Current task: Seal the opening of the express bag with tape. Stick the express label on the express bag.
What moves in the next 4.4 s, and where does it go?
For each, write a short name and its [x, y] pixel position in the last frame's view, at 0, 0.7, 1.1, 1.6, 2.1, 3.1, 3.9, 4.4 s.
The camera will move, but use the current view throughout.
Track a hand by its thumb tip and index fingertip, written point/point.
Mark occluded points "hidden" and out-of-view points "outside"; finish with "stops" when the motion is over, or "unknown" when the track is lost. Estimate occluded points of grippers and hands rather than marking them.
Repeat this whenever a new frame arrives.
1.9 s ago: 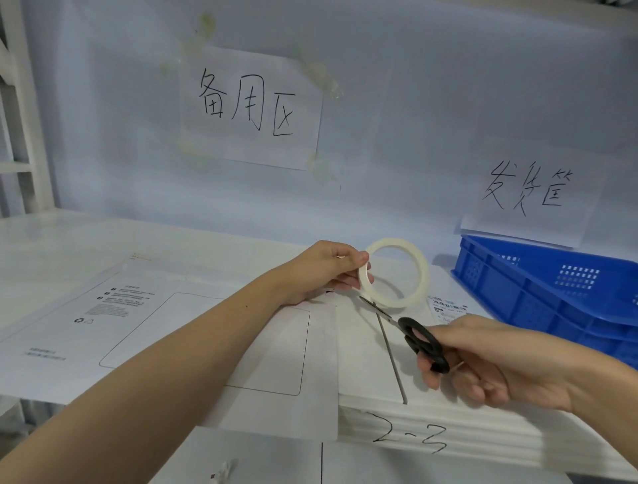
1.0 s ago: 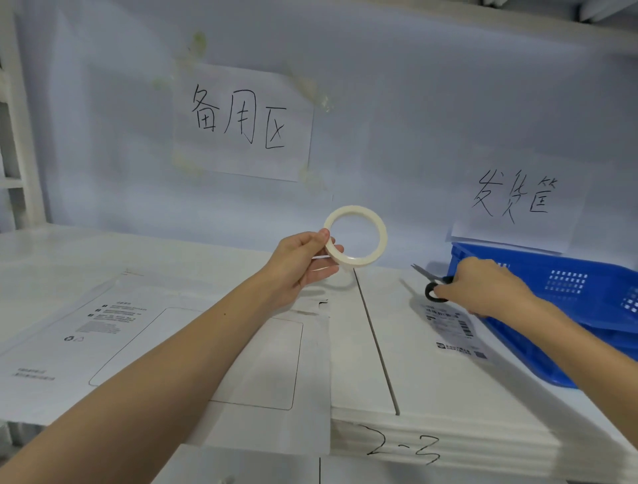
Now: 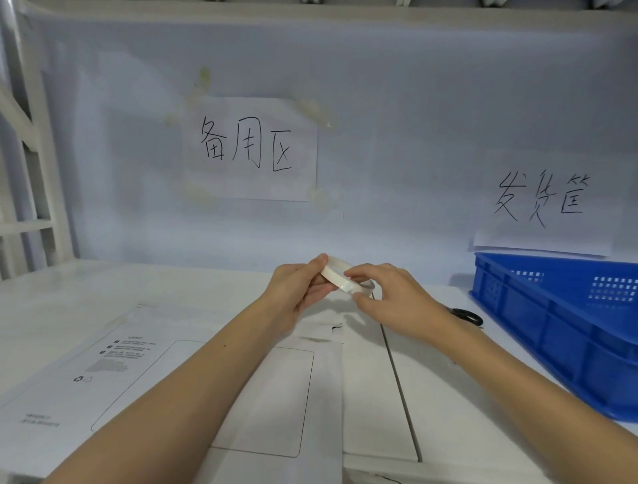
white tape roll: [346, 276] [346, 278] [342, 280] [363, 283] [379, 301] [390, 302] stops
white and orange express envelope: [179, 394] [179, 394] [179, 394] [179, 394] [179, 394] [179, 394] [266, 386] [255, 407]
printed express label: [480, 347] [480, 347] [480, 347] [480, 347] [480, 347] [480, 347] [480, 347] [456, 354]
left hand: [327, 257]/[336, 274] [336, 260]/[343, 278] [339, 259]/[341, 278] [328, 260]/[334, 276] [327, 316]/[314, 325] [328, 325]/[321, 313] [297, 336]/[281, 312] [285, 345]/[251, 311]
right hand: [355, 293]/[341, 274] [345, 291]/[350, 296] [337, 292]/[350, 296] [362, 301]/[373, 309] [375, 309]/[394, 320] [360, 335]/[340, 343] [459, 360]/[469, 348] [468, 382]/[451, 323]

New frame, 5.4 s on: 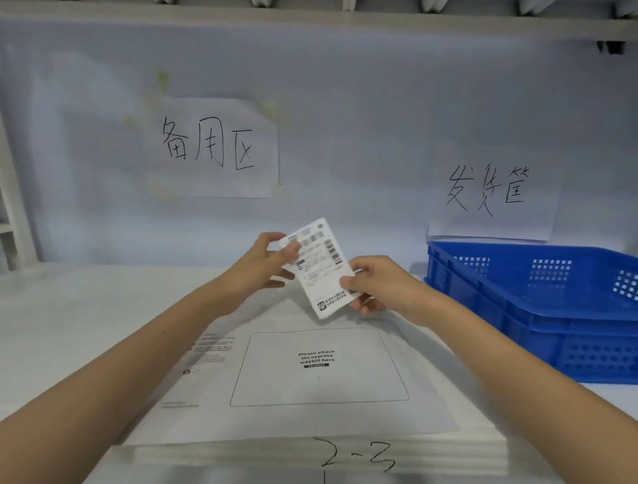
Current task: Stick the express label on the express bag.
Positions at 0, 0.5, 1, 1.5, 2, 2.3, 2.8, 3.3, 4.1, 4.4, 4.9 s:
printed express label: [322, 267] [295, 266] [308, 275] [314, 274] [318, 270] [317, 268] [318, 267] [318, 270] [327, 273] stops
left hand: [299, 246]/[292, 241] [273, 253]/[266, 235] [314, 286]/[309, 269] [325, 298]/[315, 271] [324, 294]/[325, 267] [319, 291]/[324, 266] [319, 292]/[323, 266] [317, 297]/[321, 269] [319, 287]/[313, 285] [319, 292]/[313, 289] [313, 280]/[314, 284]
right hand: [345, 281]/[338, 282] [327, 281]/[321, 286] [326, 274]/[317, 272] [320, 272]/[312, 277] [324, 271]/[314, 273] [318, 283]/[310, 268] [318, 286]/[311, 268] [317, 291]/[309, 272] [318, 284]/[316, 287] [315, 289]/[315, 292] [317, 282]/[317, 286]

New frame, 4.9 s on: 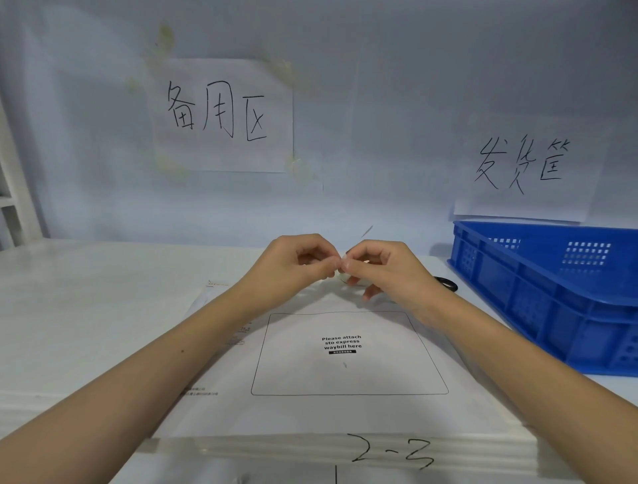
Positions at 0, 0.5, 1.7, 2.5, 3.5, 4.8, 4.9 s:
printed express label: [353, 247] [327, 249] [304, 218] [294, 222] [337, 263] [343, 259] [344, 259]
translucent white label backing paper: hidden [348, 247] [373, 242] [367, 253] [351, 237] hidden hidden
left hand: [335, 259]/[337, 264] [306, 242]/[311, 250] [260, 216]/[266, 215] [247, 208]/[254, 209] [332, 240]/[337, 243] [300, 232]/[307, 233] [297, 238]/[304, 235]
right hand: [341, 262]/[340, 267] [358, 254]/[359, 261] [412, 252]/[408, 258] [415, 268]/[412, 270] [362, 225]/[352, 239] [378, 247]/[362, 249] [378, 248]/[362, 251]

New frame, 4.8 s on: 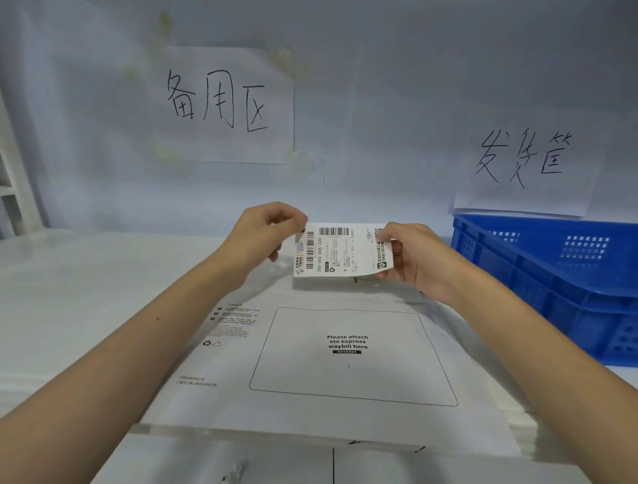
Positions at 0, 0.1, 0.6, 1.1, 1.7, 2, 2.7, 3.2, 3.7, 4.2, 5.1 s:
printed express label: [342, 250] [343, 250] [338, 266] [343, 297] [339, 326] [340, 325] [342, 334] [341, 339] [340, 342] stops
left hand: [300, 223]/[307, 224] [297, 228]/[303, 226] [294, 244]/[301, 240] [296, 278]/[304, 275] [289, 297]/[292, 296] [290, 300]/[294, 298] [292, 308]/[305, 303] [291, 314]/[309, 304] [291, 319]/[311, 307] [330, 317]/[315, 306] [312, 345]/[319, 307]
right hand: [377, 238]/[362, 240] [377, 239]/[362, 242] [366, 255]/[361, 261] [373, 283]/[369, 289] [371, 304]/[375, 318] [377, 306]/[374, 317] [380, 318]/[381, 323] [375, 323]/[381, 325] [375, 329]/[377, 326] [372, 330]/[375, 321] [374, 357]/[362, 325]

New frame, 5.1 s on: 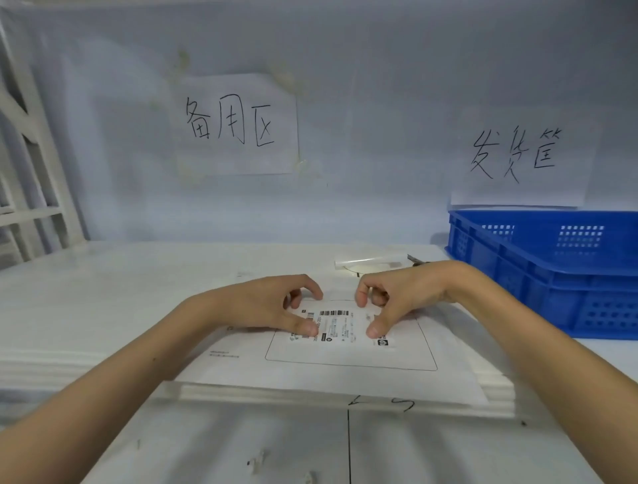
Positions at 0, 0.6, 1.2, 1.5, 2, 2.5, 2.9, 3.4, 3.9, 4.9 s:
white and orange express envelope: [331, 331] [331, 331] [331, 331] [331, 331] [331, 331] [331, 331] [331, 331] [334, 330] [342, 300] [331, 178]
printed express label: [339, 326] [339, 326] [339, 326] [339, 326] [339, 326] [339, 326] [339, 326] [342, 326] [340, 307] hidden
left hand: [317, 328]/[323, 297] [311, 297]/[300, 285] [319, 319]/[315, 285] [304, 301]/[304, 272] [320, 322]/[316, 278] [307, 305]/[310, 278] [321, 383]/[333, 317] [324, 389]/[338, 334] [321, 320]/[330, 294] [261, 200]/[263, 181]
right hand: [370, 337]/[361, 311] [373, 311]/[371, 300] [375, 309]/[374, 295] [383, 302]/[378, 298] [364, 320]/[367, 300] [376, 309]/[372, 297] [391, 299]/[376, 297] [411, 273]/[398, 273] [459, 255]/[436, 252] [352, 243]/[369, 217]

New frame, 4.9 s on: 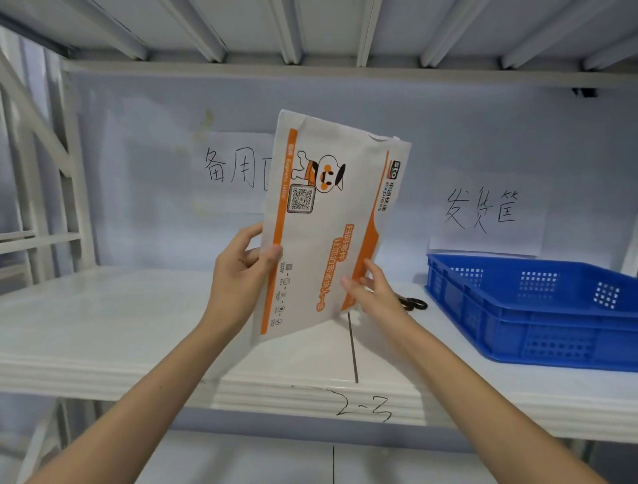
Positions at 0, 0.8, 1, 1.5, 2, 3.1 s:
white and orange express envelope: [329, 226] [311, 226] [325, 239] [332, 254] [367, 251] [566, 274]
left hand: [275, 241]/[279, 227] [256, 241]/[246, 226] [222, 232]/[223, 227] [265, 316]/[268, 301] [293, 295]/[294, 290] [489, 276]/[474, 268]
right hand: [343, 278]/[358, 257] [376, 279]/[377, 261] [390, 276]/[389, 256] [420, 250]/[416, 248] [453, 230]/[459, 220] outside

